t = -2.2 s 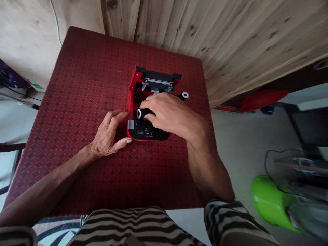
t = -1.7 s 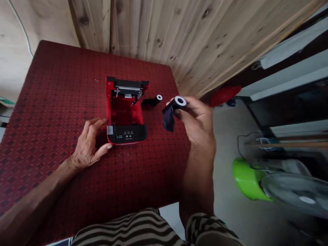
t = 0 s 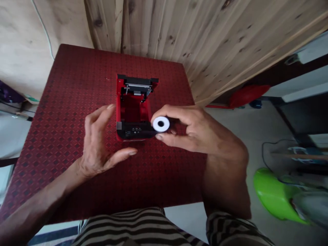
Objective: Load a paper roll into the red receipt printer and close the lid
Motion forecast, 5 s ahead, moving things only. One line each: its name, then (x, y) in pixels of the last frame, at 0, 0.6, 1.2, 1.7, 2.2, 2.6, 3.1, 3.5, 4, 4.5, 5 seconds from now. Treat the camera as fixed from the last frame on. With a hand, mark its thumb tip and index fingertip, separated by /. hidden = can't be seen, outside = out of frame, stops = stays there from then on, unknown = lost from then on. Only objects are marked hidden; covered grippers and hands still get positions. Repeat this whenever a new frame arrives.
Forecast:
black paper roll with white end: (161, 124) (133, 110) (131, 115) (130, 113) (128, 112) (129, 111) (137, 110) (137, 110) (135, 112) hidden hidden
left hand: (134, 148)/(119, 111) (126, 130)/(121, 136) (112, 125)/(107, 131) (109, 128)/(104, 133) (112, 122)/(110, 122) (123, 114)/(124, 114) (130, 115)/(134, 115) (134, 115)/(134, 118) (119, 82)/(115, 60) (127, 106)/(133, 107) (132, 137)/(129, 122)
right hand: (157, 134)/(155, 127) (134, 115)/(132, 113) (135, 111)/(131, 112) (128, 125)/(130, 129) (131, 124)/(131, 124) (134, 118)/(130, 119) (139, 111)/(134, 106) (137, 117)/(136, 110) (142, 126)/(136, 127) (142, 132)/(133, 131) (140, 131)/(134, 130)

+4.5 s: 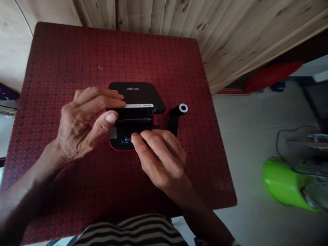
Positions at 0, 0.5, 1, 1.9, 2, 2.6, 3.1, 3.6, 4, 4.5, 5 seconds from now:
red and black receipt printer with hinged lid: (137, 109) (135, 113) (134, 117) (134, 117) (134, 117) (135, 105) (134, 92) stops
black paper roll with white end: (179, 111) (179, 111) (179, 111) (179, 111) (179, 111) (179, 111) (179, 111) (131, 113) (131, 114) (130, 114) hidden
left hand: (115, 114)/(128, 110) (129, 152)/(125, 127) (116, 157)/(106, 117) (118, 149)/(114, 135) (120, 149)/(115, 137) (122, 148)/(116, 133) (127, 153)/(104, 110) (127, 152)/(106, 111) stops
right hand: (142, 141)/(130, 141) (139, 140)/(132, 139) (140, 159)/(141, 154) (142, 153)/(145, 166) (142, 153)/(145, 165) (158, 151)/(154, 154) (132, 106)/(124, 108) (132, 115)/(127, 119) (132, 113)/(129, 120) (130, 110)/(125, 113) (130, 112)/(128, 114)

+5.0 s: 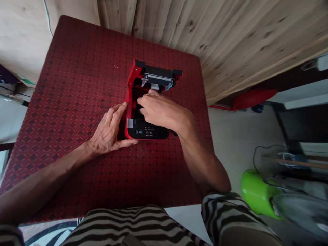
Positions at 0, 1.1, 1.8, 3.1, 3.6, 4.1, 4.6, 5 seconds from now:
red and black receipt printer with hinged lid: (151, 89) (151, 89) (151, 89) (151, 89) (151, 89) (151, 89) (151, 89) (149, 102)
black paper roll with white end: hidden (144, 112) (184, 112) (159, 106) (142, 110) (140, 111) (142, 113) (146, 113)
left hand: (137, 143)/(128, 103) (138, 144)/(128, 102) (137, 141)/(128, 102) (137, 143)/(127, 102) (137, 144)/(128, 103) (138, 144)/(128, 102) (130, 140)/(120, 96) (149, 80)/(151, 52)
right hand: (143, 108)/(139, 110) (143, 112)/(140, 114) (177, 102)/(175, 95) (161, 111)/(149, 101) (146, 108)/(142, 111) (143, 102)/(137, 107) (150, 117)/(144, 120) (148, 130)/(142, 124)

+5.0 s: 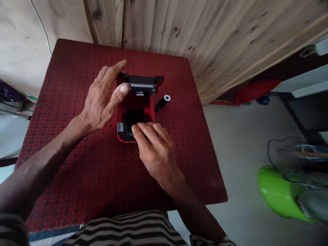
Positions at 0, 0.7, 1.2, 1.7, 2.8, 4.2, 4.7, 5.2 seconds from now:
red and black receipt printer with hinged lid: (137, 106) (139, 114) (136, 101) stops
left hand: (126, 88)/(130, 63) (131, 144)/(132, 119) (127, 140)/(126, 119) (126, 142)/(124, 127) (127, 141)/(122, 123) (130, 145)/(117, 113) stops
right hand: (137, 132)/(132, 127) (138, 132)/(132, 129) (145, 160)/(146, 165) (138, 156)/(142, 164) (152, 117)/(143, 114) (132, 115)/(132, 118) (133, 112)/(131, 113) (133, 112)/(130, 116)

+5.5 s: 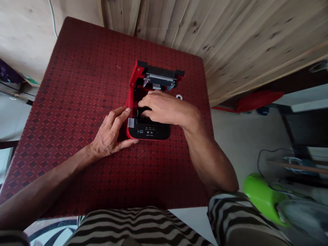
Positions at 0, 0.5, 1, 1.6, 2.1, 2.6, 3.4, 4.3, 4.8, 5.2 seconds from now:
black paper roll with white end: (144, 111) (149, 110) (218, 100) (197, 113) stops
black paper roll with white end: (178, 97) (178, 97) (178, 97) (178, 97) (179, 99) (268, 132) (149, 112) (145, 108) (146, 108) (148, 106)
left hand: (138, 142)/(131, 108) (137, 142)/(131, 108) (136, 140)/(131, 107) (136, 138)/(131, 106) (136, 138)/(131, 107) (139, 146)/(125, 103) (140, 137)/(134, 151) (147, 138)/(146, 124) (147, 120)/(143, 122) (149, 119)/(146, 121)
right hand: (144, 112)/(140, 116) (148, 112)/(138, 108) (214, 100)/(206, 91) (194, 116)/(194, 102) (180, 104)/(174, 100) (269, 146)/(235, 119) (147, 115)/(147, 114) (147, 110)/(143, 107) (148, 105)/(143, 110) (153, 104)/(144, 106)

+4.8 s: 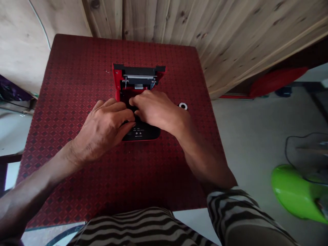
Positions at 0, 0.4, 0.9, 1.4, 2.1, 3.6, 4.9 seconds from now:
red and black receipt printer with hinged lid: (138, 92) (138, 92) (138, 92) (138, 107) (138, 111) stops
black paper roll with white end: (133, 109) (133, 108) (135, 113) (136, 119) hidden hidden (130, 107)
left hand: (133, 121)/(131, 124) (134, 120)/(133, 123) (123, 95)/(125, 94) (125, 92)/(134, 94) (130, 136)/(135, 119) (124, 140)/(122, 128) (125, 142)/(113, 117)
right hand: (136, 107)/(133, 112) (140, 105)/(132, 107) (141, 122)/(137, 124) (143, 132)/(139, 129) (139, 141)/(140, 132) (160, 139)/(153, 134) (135, 104)/(127, 100)

